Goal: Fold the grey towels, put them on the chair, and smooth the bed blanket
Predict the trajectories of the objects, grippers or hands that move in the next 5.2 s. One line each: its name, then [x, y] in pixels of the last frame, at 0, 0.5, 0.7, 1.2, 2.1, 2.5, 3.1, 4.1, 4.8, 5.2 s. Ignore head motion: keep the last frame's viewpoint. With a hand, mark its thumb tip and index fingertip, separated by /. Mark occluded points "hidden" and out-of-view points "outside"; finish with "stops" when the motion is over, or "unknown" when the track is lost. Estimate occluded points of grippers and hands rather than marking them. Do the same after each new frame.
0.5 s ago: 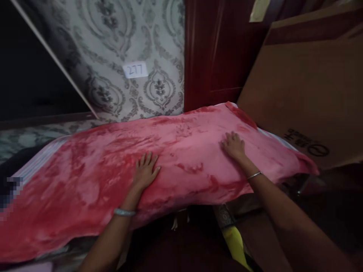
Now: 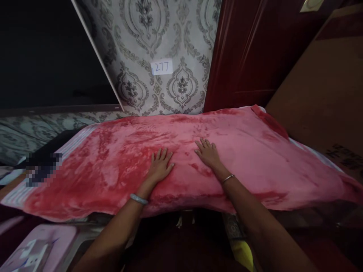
left hand: [173, 164]/[171, 153] [195, 156]/[191, 147] [171, 153]/[167, 145] [102, 168]/[93, 166] [136, 151]/[134, 146] [101, 157]/[95, 154] [150, 159]/[148, 150] [143, 171]/[140, 161] [181, 162]/[179, 150] [164, 160]/[161, 150]

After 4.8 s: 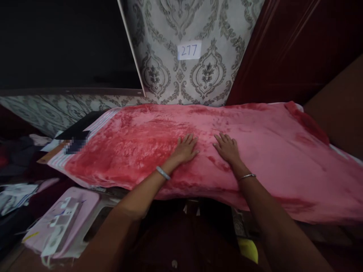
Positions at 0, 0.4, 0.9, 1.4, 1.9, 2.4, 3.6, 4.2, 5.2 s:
left hand: [198, 151]/[196, 139] [180, 147]/[178, 138] [127, 150]/[121, 144] [192, 184]/[195, 169] [153, 134]/[149, 129] [211, 196]/[221, 189] [173, 142]/[172, 133] stops
right hand: [214, 143]/[214, 136] [214, 143]/[214, 136] [215, 145]/[214, 138] [215, 145]/[214, 138] [214, 144]/[214, 137] [214, 144]/[213, 137] [177, 152]/[176, 141] [293, 160]/[301, 157] [200, 147]/[200, 139]

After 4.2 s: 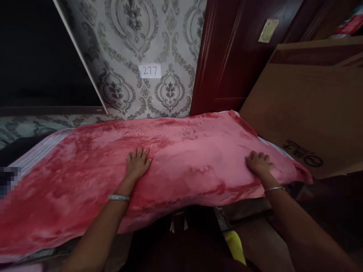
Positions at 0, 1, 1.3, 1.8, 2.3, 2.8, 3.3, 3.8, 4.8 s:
left hand: [150, 158]/[147, 149] [148, 159]/[147, 151] [89, 177]/[81, 170] [120, 180]/[118, 171] [75, 207]/[69, 197] [92, 181]/[86, 170] [82, 173]/[68, 171] [148, 157]/[145, 149] [147, 157]/[145, 149]
right hand: [245, 154]/[248, 151] [177, 159]/[175, 151] [177, 159]/[175, 151] [177, 159]/[176, 151] [178, 160]/[177, 152] [178, 160]/[176, 153] [177, 159]/[175, 152] [176, 158]/[174, 150] [167, 160]/[165, 150]

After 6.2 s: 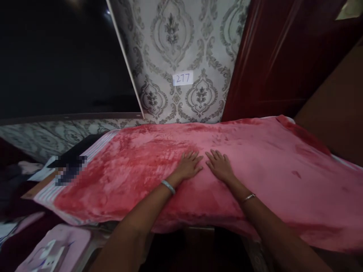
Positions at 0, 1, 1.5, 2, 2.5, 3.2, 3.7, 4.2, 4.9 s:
left hand: [202, 167]/[202, 157] [130, 156]/[128, 150] [117, 156]/[111, 155] unknown
right hand: [207, 161]/[205, 154] [209, 164]/[207, 156] [208, 162]/[206, 155] [206, 160]/[205, 152] [203, 161]/[203, 152] [294, 153]/[298, 148] [257, 156]/[257, 148] [308, 157]/[310, 152] [322, 145]/[321, 146]

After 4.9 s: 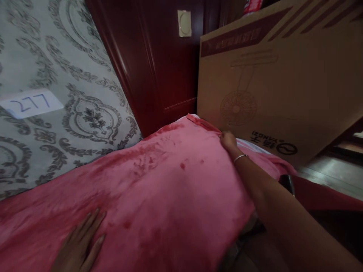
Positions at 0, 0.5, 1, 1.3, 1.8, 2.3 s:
left hand: [97, 239]/[103, 214] [99, 237]/[105, 213] [105, 231]/[108, 208] [105, 230]/[107, 211] [105, 233]/[107, 213] [111, 242]/[112, 220]
right hand: [220, 136]/[220, 136] [216, 137]/[218, 136] [197, 164]/[195, 154] [234, 159]/[233, 151] [237, 168]/[234, 158] [212, 182]/[209, 168]

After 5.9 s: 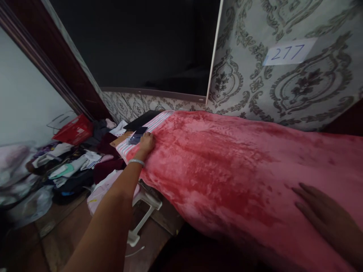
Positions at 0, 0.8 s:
right hand: [302, 203]/[290, 189] [247, 177]/[246, 181]

